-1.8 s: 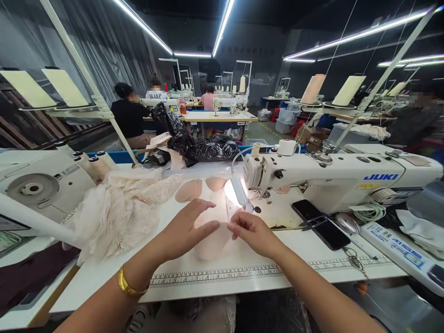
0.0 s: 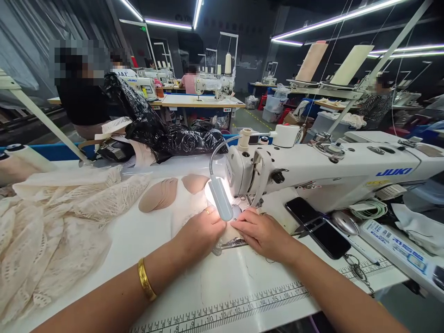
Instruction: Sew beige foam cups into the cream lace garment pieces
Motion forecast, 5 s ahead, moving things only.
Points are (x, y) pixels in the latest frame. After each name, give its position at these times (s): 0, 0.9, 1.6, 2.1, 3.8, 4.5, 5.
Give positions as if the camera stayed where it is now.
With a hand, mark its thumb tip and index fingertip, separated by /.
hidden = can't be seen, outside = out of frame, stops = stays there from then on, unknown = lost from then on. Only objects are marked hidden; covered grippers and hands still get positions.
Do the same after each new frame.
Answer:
cream lace piece: (221, 239) (222, 237) (221, 236) (219, 225) (206, 302) (207, 276) (235, 274)
beige foam cup: hidden hidden hidden hidden (213, 307) (223, 294) (231, 238)
left hand: (218, 225)/(219, 237) (225, 223)/(225, 229) (223, 221)/(223, 226) (224, 215)/(223, 222) (200, 257)/(201, 259) (214, 298)/(224, 279) (205, 256)/(224, 264)
right hand: (243, 228)/(231, 228) (241, 225)/(232, 227) (247, 225)/(234, 228) (245, 224)/(235, 228) (220, 316)/(228, 254) (234, 307)/(237, 247) (243, 225)/(234, 236)

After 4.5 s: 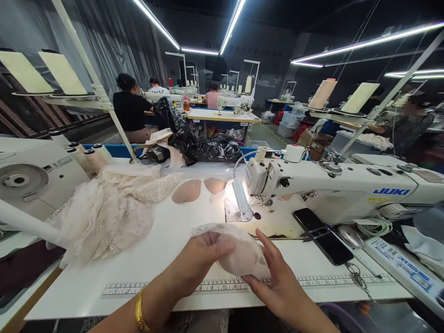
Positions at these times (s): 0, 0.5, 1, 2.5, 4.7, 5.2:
cream lace piece: (229, 242) (246, 256) (253, 253) (247, 234) (244, 223) (243, 221)
beige foam cup: (240, 255) (244, 229) (249, 232) hidden (238, 224) (237, 221)
left hand: (237, 247)/(241, 244) (222, 239)/(237, 247) (224, 246)/(243, 248) (223, 226)/(236, 229) unknown
right hand: (246, 270)/(250, 230) (255, 221)/(246, 229) (257, 219)/(247, 223) (266, 220)/(261, 229) (254, 218)/(249, 221) (253, 218)/(243, 209)

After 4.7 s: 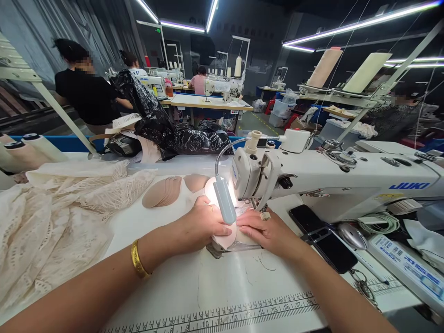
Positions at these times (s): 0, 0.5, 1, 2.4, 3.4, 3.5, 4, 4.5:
cream lace piece: (232, 233) (231, 230) (231, 230) (232, 227) (207, 191) (206, 189) (212, 189) (181, 154)
beige foam cup: (225, 235) (223, 230) (223, 228) (221, 217) (212, 182) (211, 180) (206, 180) (178, 158)
right hand: (245, 226)/(239, 230) (243, 224)/(231, 214) (246, 223)/(237, 218) (252, 218)/(249, 220) (243, 231)/(235, 235) (243, 229)/(235, 231) (245, 223)/(239, 222) (243, 222)/(237, 220)

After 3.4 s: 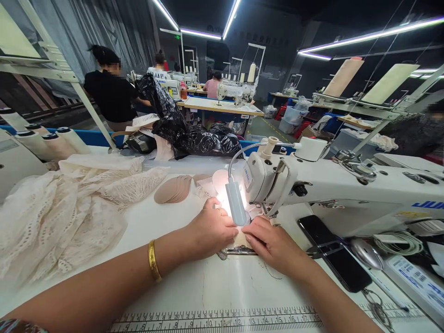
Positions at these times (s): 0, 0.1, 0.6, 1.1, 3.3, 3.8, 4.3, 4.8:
cream lace piece: (216, 191) (216, 189) (221, 190) (196, 153) hidden hidden hidden hidden
beige foam cup: (221, 183) (220, 181) (216, 180) (193, 157) hidden hidden hidden hidden
black thread snips: (327, 249) (327, 249) (327, 249) (327, 249) (327, 249) (327, 249) (287, 260) (223, 278)
left hand: (231, 230)/(227, 237) (230, 226)/(228, 232) (212, 185)/(225, 178) (193, 165)/(193, 167) outside unknown
right hand: (250, 234)/(241, 237) (250, 232)/(241, 233) (252, 226)/(246, 225) (250, 226)/(244, 223) unknown

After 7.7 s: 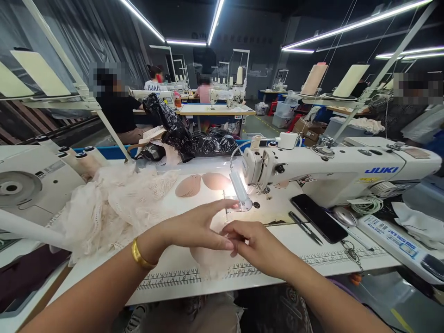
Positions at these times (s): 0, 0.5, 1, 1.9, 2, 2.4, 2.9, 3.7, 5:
cream lace piece: (212, 257) (222, 216) (230, 220) (228, 229) (228, 229) (233, 223) (235, 219) (234, 202) (217, 236)
beige foam cup: (215, 231) (222, 208) hidden hidden hidden hidden hidden hidden (230, 243)
left hand: (232, 246)/(239, 206) (208, 211)/(200, 223) (221, 218)/(223, 225) (233, 214)/(230, 223) (234, 215)/(233, 221) (238, 210)/(235, 216) (240, 207)/(240, 210) (230, 198)/(230, 206) (223, 221)/(227, 220)
right hand: (228, 241)/(222, 245) (244, 215)/(229, 218) (245, 215)/(237, 223) (250, 216)/(241, 221) (251, 215)/(242, 221) (251, 213)/(243, 215) (252, 211)/(247, 214) (250, 210)/(247, 215) (255, 252)/(255, 237)

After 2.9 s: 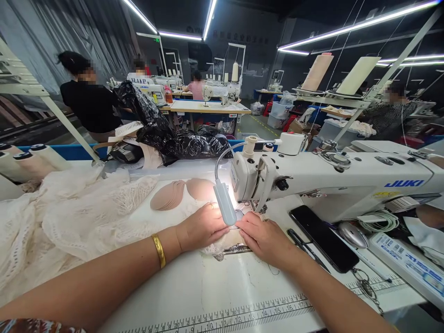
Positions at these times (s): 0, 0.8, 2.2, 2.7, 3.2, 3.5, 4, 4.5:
cream lace piece: (222, 241) (222, 219) (192, 281) (226, 318) (241, 267) (241, 263) (241, 261) (237, 251)
beige foam cup: hidden hidden (217, 291) (230, 255) (240, 239) (242, 238) (240, 238) hidden
left hand: (229, 227)/(229, 229) (217, 214)/(217, 224) (198, 266)/(207, 256) (210, 286)/(211, 308) (207, 253)/(218, 267) (216, 251)/(221, 265) (210, 249)/(219, 262) (214, 236)/(218, 245)
right hand: (244, 230)/(238, 234) (242, 230)/(237, 236) (246, 307)/(247, 274) (240, 245)/(236, 253) unknown

